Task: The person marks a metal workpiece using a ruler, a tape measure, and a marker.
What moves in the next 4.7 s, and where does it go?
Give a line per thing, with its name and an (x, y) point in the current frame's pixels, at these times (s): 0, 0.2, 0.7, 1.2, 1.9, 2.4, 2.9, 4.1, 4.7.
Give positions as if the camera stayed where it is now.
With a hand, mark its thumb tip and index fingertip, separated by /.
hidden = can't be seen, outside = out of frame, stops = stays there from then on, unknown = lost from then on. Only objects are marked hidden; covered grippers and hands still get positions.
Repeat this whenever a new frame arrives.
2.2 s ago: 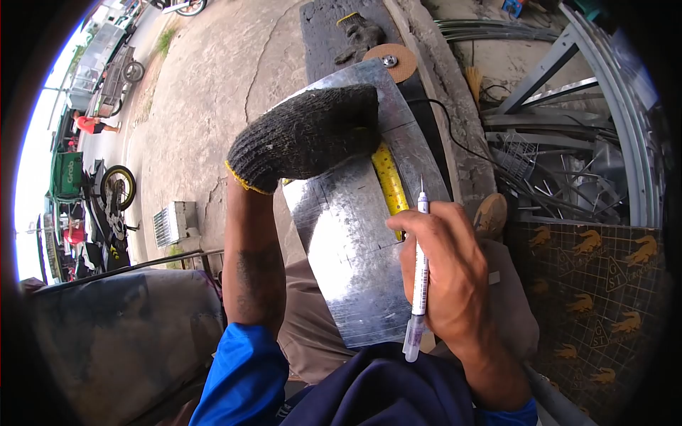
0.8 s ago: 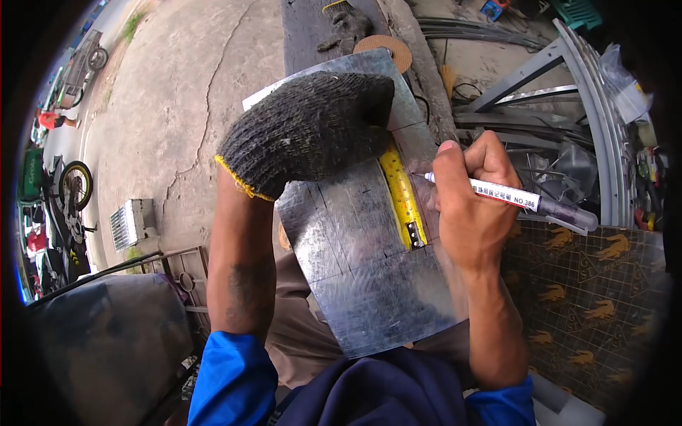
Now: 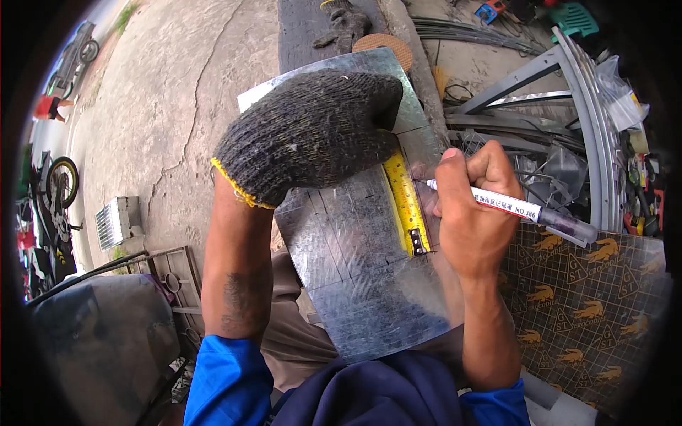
white marker pen: (509, 206) (509, 206) (527, 215) (564, 270) (554, 284) (541, 272) (555, 295) (556, 280) (503, 308)
yellow and black tape measure: (400, 184) (401, 184) (358, 190) (208, 240) (293, 218) (313, 200) (240, 238) (406, 357) (377, 380)
left hand: (388, 141)/(374, 125) (400, 137)/(388, 122) (333, 172)/(317, 167) (215, 208)/(227, 197) (292, 215)/(291, 201) (317, 217)/(318, 196) (233, 229)/(227, 211) (393, 341)/(377, 311) (245, 190)/(247, 159)
right hand: (444, 156)/(463, 190) (442, 155)/(462, 190) (480, 154)/(483, 187) (597, 217)/(530, 183) (574, 231)/(523, 210) (558, 224)/(523, 209) (569, 234)/(530, 220) (568, 273)/(511, 238) (478, 265)/(451, 233)

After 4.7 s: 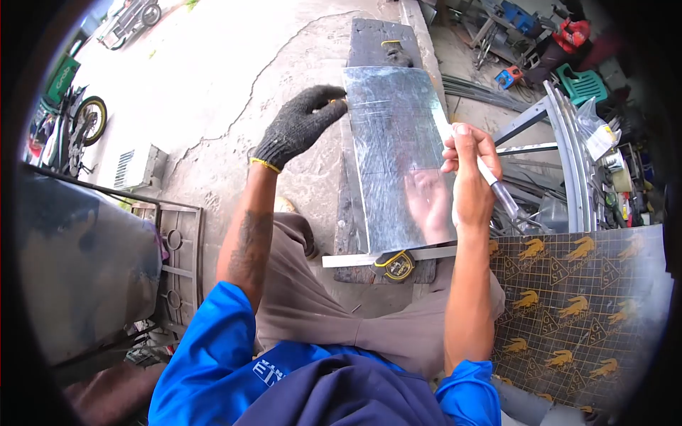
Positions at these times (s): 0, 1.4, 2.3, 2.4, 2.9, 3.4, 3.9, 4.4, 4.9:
white marker pen: (488, 176) (441, 131) (440, 130) (440, 131) (440, 130) (438, 129) stops
left hand: (341, 106)/(341, 98) (359, 79)/(351, 78) stops
right hand: (466, 128)/(452, 129) (416, 105)/(421, 123) (417, 107)/(421, 123) (417, 107)/(421, 123) (417, 107)/(421, 123) (415, 107)/(418, 123) (413, 109)/(417, 124) (411, 109)/(416, 125) (408, 111)/(414, 127)

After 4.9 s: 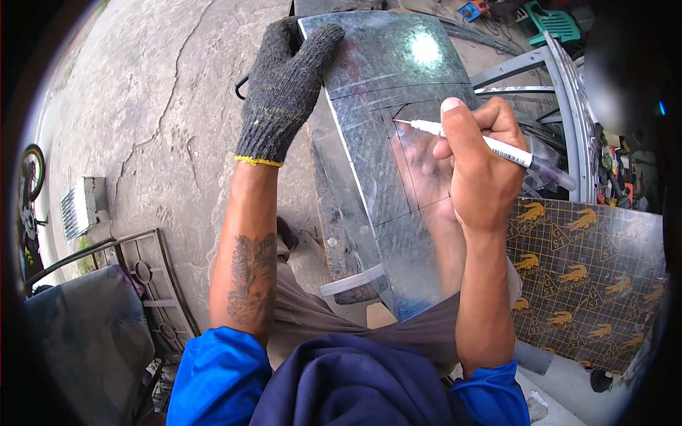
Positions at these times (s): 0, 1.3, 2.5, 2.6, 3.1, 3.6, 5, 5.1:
white marker pen: (498, 147) (496, 148) (495, 147) (496, 150) (497, 147) (517, 157) (505, 132) (505, 132)
right hand: (448, 104)/(459, 134) (444, 112)/(460, 139) (446, 114)/(460, 140) (445, 115)/(459, 142) (444, 117)/(463, 145) (489, 114)/(482, 141) (458, 89)/(459, 120) (458, 90)/(459, 120)

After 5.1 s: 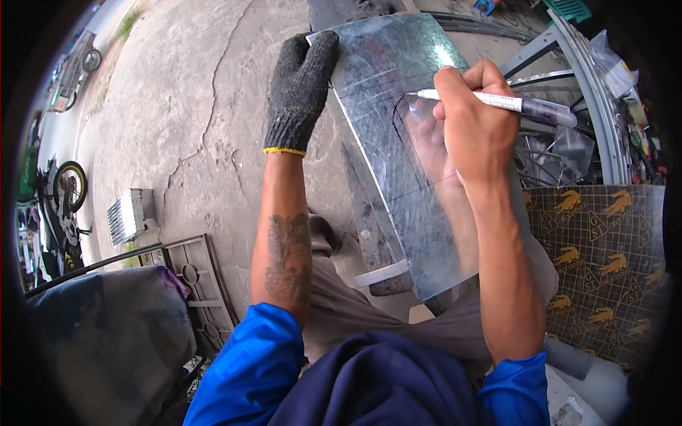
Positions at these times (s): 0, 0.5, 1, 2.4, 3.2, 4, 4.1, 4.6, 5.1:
white marker pen: (497, 101) (495, 102) (495, 101) (487, 104) (488, 101) (573, 237) (568, 255) (541, 266) (464, 287)
galvanized sheet metal workpiece: (410, 145) (409, 145) (410, 146) (410, 145) (410, 145) (422, 143) (417, 146) (412, 150) (388, 139)
left hand: (330, 41)/(328, 41) (333, 40)/(326, 40) (332, 41)/(326, 40) (334, 42)/(328, 42) (332, 40)/(325, 44) (326, 39)/(322, 36) (327, 42)/(320, 38) (313, 43)/(310, 33) (269, 43)/(279, 40)
right hand: (444, 71)/(452, 99) (438, 74)/(451, 105) (439, 72)/(450, 103) (430, 79)/(445, 109) (426, 87)/(446, 114) (569, 187)/(538, 178) (560, 205)/(548, 188) (547, 227)/(536, 214) (453, 270)/(477, 252)

